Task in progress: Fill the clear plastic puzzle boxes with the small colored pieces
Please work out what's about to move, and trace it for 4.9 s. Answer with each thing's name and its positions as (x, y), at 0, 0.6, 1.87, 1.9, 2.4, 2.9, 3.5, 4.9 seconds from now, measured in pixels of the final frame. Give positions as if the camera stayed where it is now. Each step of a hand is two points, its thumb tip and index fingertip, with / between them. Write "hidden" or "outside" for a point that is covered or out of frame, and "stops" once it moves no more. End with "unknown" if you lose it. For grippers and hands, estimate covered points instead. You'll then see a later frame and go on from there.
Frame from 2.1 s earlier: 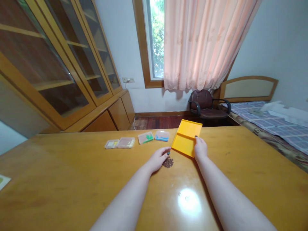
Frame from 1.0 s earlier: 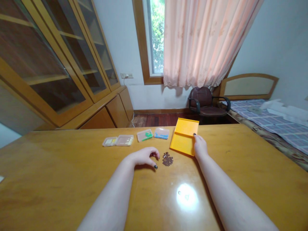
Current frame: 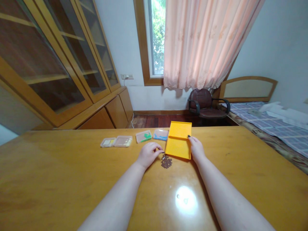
left hand: (163, 151)/(161, 151) (161, 149)/(164, 146) (164, 153)/(166, 140) (164, 152)/(166, 141) (165, 159)/(170, 156) (162, 154)/(162, 154) (158, 145)/(159, 145) (161, 155)/(160, 155)

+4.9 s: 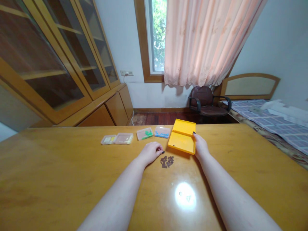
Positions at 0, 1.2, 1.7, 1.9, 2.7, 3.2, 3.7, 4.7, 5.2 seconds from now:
left hand: (162, 152)/(161, 152) (162, 146)/(164, 145) (167, 159)/(172, 157) (167, 157)/(169, 157) (163, 146)/(166, 143) (163, 149)/(166, 144) (167, 157)/(171, 152) (161, 149)/(161, 148) (161, 147)/(159, 147)

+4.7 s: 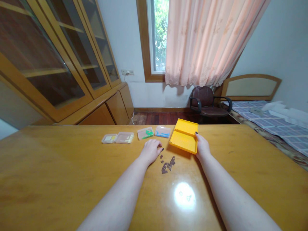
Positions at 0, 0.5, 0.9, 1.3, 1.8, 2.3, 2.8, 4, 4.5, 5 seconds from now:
left hand: (162, 149)/(161, 147) (161, 146)/(160, 147) (164, 145)/(163, 145) (165, 147)/(165, 142) (162, 150)/(158, 153) (160, 143)/(159, 146) (165, 147)/(165, 146) (170, 160)/(170, 159) (171, 165)/(174, 157) (171, 162)/(170, 159)
right hand: (195, 134)/(193, 134) (194, 135)/(193, 134) (191, 135)/(189, 135) (189, 135)/(187, 135) (193, 135)/(192, 134) (191, 135)/(189, 135) (190, 136)/(188, 136) (194, 135)/(193, 135) stops

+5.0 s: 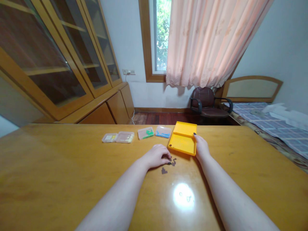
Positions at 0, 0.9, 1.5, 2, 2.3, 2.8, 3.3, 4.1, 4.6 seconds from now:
left hand: (170, 163)/(170, 160) (169, 159)/(170, 158) (169, 158)/(169, 158) (166, 154)/(167, 153) stops

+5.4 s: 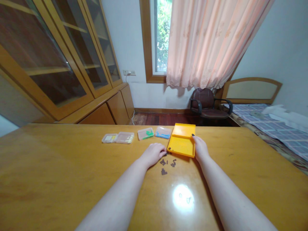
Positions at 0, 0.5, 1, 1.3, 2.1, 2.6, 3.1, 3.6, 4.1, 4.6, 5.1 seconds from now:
pile of small brown puzzle pieces: (167, 166) (167, 166) (167, 166) (167, 166) (167, 166) (167, 166) (167, 166) (167, 166) (172, 163) (174, 162) hidden
left hand: (166, 154)/(165, 154) (166, 153)/(165, 154) (166, 153)/(165, 154) (166, 152)/(165, 153) (166, 149)/(170, 144) (160, 148)/(159, 147) (163, 145)/(162, 146) (164, 147)/(165, 146) (174, 177)/(175, 151) (174, 166)/(179, 155) (174, 165)/(175, 151)

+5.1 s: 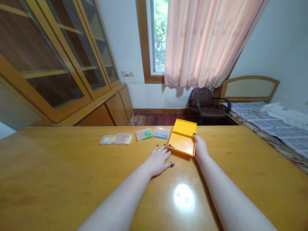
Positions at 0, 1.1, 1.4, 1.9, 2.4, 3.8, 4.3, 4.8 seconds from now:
left hand: (173, 165)/(173, 151) (169, 158)/(170, 157) (168, 157)/(169, 157) (168, 155)/(168, 155) (169, 153)/(171, 150) (162, 146)/(163, 146) (166, 149)/(167, 147) (167, 156)/(165, 154)

